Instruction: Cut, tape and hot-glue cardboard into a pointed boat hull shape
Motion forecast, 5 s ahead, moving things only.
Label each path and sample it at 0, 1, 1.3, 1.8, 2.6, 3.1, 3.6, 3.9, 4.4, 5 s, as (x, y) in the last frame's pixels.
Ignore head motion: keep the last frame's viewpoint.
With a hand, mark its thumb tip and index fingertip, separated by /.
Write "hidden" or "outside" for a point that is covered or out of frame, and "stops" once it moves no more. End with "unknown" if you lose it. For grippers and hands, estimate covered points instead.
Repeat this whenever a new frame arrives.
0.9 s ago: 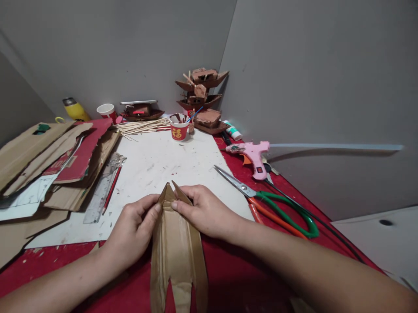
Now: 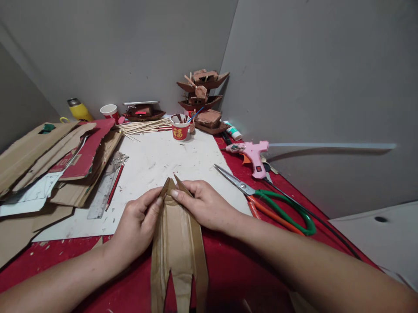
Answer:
brown cardboard hull cutout with pointed ends: (178, 244) (177, 242) (173, 239) (169, 234) (167, 238) (163, 242) (162, 245) (168, 246) (171, 242) (168, 242)
left hand: (163, 201)/(171, 190) (163, 198)/(173, 194) (162, 195)/(171, 186) (161, 196)/(167, 189) (163, 200)/(168, 202) (162, 202)/(167, 205) (157, 195)/(168, 204) (160, 196)/(165, 212) (168, 203)/(177, 199) (168, 210)/(173, 208)
right hand: (171, 193)/(174, 205) (168, 193)/(173, 204) (167, 191)/(171, 201) (238, 150)/(241, 163) (249, 165)/(251, 164) (253, 157)/(256, 166) (166, 195)/(166, 206) (171, 201)/(164, 206) (174, 210)/(170, 214) (171, 218)/(177, 223)

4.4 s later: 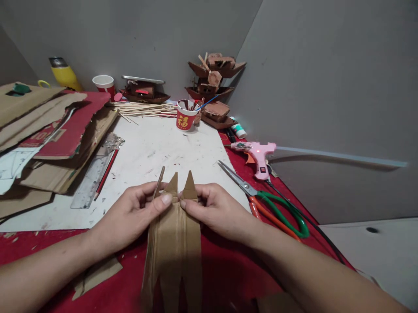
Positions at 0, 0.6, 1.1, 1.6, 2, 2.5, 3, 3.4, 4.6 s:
left hand: (174, 198)/(181, 194) (172, 206)/(176, 203) (171, 210)/(176, 207) (169, 210)/(176, 207) (169, 213)/(176, 212) (169, 208)/(172, 208) (170, 207)/(174, 206) (171, 211)/(174, 205) (168, 216)/(181, 200)
right hand: (178, 206)/(172, 211) (175, 215)/(181, 221) (178, 209)/(179, 218) (178, 204)/(173, 208) (179, 208)/(181, 215) (175, 211)/(173, 215) (176, 209)/(177, 216) (177, 219)/(187, 225) (175, 216)/(183, 221)

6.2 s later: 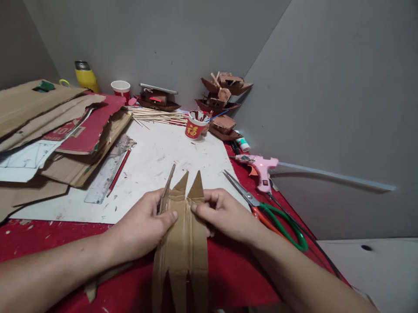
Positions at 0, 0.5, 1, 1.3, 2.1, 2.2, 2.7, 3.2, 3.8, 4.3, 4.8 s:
brown cardboard hull cutout with pointed ends: (181, 238) (183, 239) (185, 235) (183, 224) (182, 225) (185, 224) (187, 221) stops
left hand: (183, 217)/(196, 203) (187, 218)/(197, 204) (177, 186)/(189, 197) (185, 201)/(187, 210) (172, 210)/(179, 212) (175, 213)/(187, 215) (176, 213)/(198, 209) (174, 222)/(204, 206) (181, 232)/(206, 231) (179, 235)/(198, 237) (175, 238)/(203, 235)
right hand: (189, 213)/(192, 218) (189, 204)/(185, 209) (196, 190)/(187, 190) (202, 185)/(195, 188) (202, 188)/(196, 192) (204, 186)/(198, 189) (205, 186)/(199, 190) (196, 196)/(193, 198) (202, 189)/(194, 188) stops

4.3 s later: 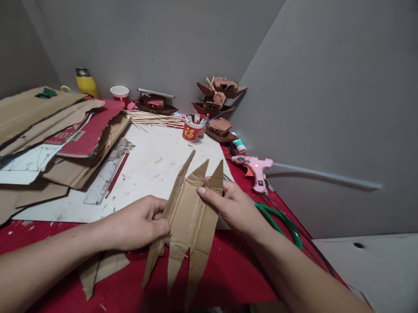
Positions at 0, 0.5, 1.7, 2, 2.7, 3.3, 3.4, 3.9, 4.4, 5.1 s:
brown cardboard hull cutout with pointed ends: (187, 218) (184, 220) (183, 224) (183, 236) (179, 245) (182, 243) (183, 241) (187, 248) (183, 248) (183, 257)
left hand: (174, 234)/(192, 235) (170, 237)/(196, 233) (169, 230)/(171, 245) (177, 201)/(186, 195) (176, 203)/(192, 193) (180, 199)/(195, 192) (180, 197)/(195, 189) (181, 201)/(195, 193) (179, 212)/(185, 212) (186, 212)/(195, 211)
right hand: (196, 189)/(188, 187) (195, 191)/(186, 189) (194, 192)/(185, 192) (189, 200)/(178, 196) (183, 202)/(185, 213) (183, 200)/(183, 210) (184, 199)/(183, 207) (184, 204)/(181, 207) (183, 212)/(178, 209) (183, 215)/(181, 218)

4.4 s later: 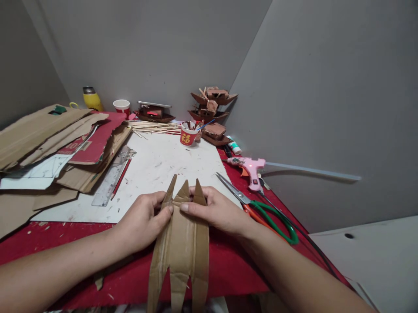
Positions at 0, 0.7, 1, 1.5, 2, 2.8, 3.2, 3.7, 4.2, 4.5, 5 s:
brown cardboard hull cutout with pointed ends: (181, 240) (181, 248) (183, 256) (188, 255) (185, 265) (187, 259) (188, 267) (185, 244) (183, 248) (184, 247) (185, 251)
left hand: (177, 209)/(183, 209) (183, 208)/(191, 208) (177, 215)/(176, 226) (183, 213)/(188, 215) (177, 221)/(175, 228) (182, 214)/(181, 223) (178, 220)/(175, 229) (178, 196)/(178, 206) (181, 201)/(182, 217) (183, 199)/(186, 214) (179, 200)/(186, 203)
right hand: (180, 208)/(176, 206) (180, 210)/(179, 214) (180, 215)/(181, 220) (183, 214)/(184, 221) (183, 219)/(185, 227) (187, 215)/(186, 225) (187, 220)/(191, 229) (185, 202)/(185, 206) (184, 205)/(183, 211) (185, 205)/(184, 210) (185, 205)/(187, 209)

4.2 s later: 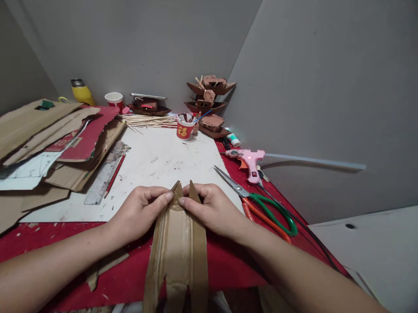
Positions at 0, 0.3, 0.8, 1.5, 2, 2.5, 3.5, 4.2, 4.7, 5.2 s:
left hand: (175, 197)/(177, 213) (177, 195)/(181, 211) (173, 196)/(181, 199) (175, 198)/(178, 203) (170, 195)/(174, 199) (171, 198)/(176, 201) (174, 194)/(182, 201) (175, 197)/(181, 204) (174, 197)/(175, 208) (172, 196)/(174, 205)
right hand: (179, 201)/(178, 207) (180, 201)/(179, 206) (179, 201)/(181, 205) (178, 200)/(180, 207) (184, 194)/(182, 200) (185, 193)/(188, 208) (181, 194)/(184, 209) (183, 198)/(184, 212) (181, 200)/(188, 213) (178, 209)/(178, 216)

